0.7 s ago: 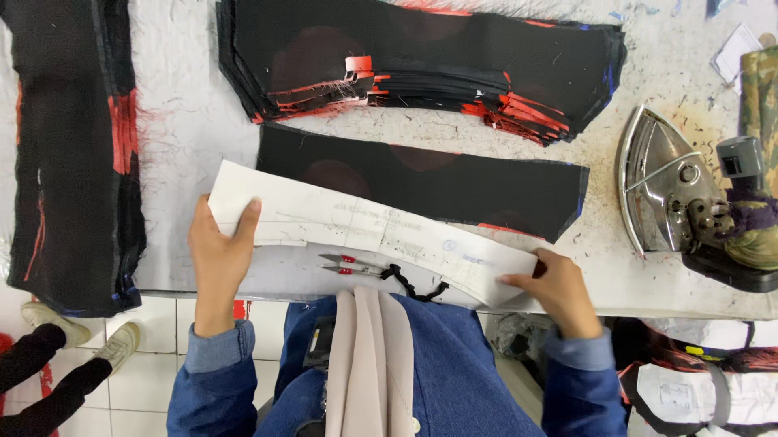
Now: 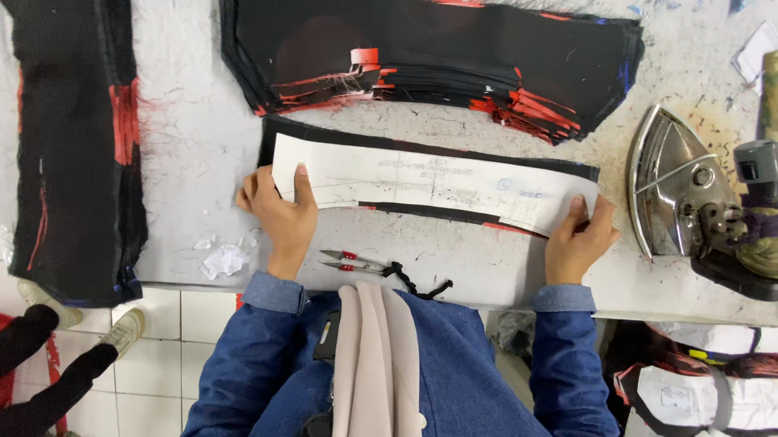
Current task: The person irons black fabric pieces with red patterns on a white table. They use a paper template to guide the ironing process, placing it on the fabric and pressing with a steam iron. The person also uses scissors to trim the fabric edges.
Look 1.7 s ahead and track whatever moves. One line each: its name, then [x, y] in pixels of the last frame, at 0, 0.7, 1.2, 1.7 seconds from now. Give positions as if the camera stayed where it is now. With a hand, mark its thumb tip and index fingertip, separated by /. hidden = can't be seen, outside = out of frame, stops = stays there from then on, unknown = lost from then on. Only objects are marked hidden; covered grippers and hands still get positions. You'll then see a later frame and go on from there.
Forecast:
right hand: [578, 199]/[587, 197] [580, 202]/[584, 201] [574, 196]/[583, 197] [569, 244]/[574, 230]

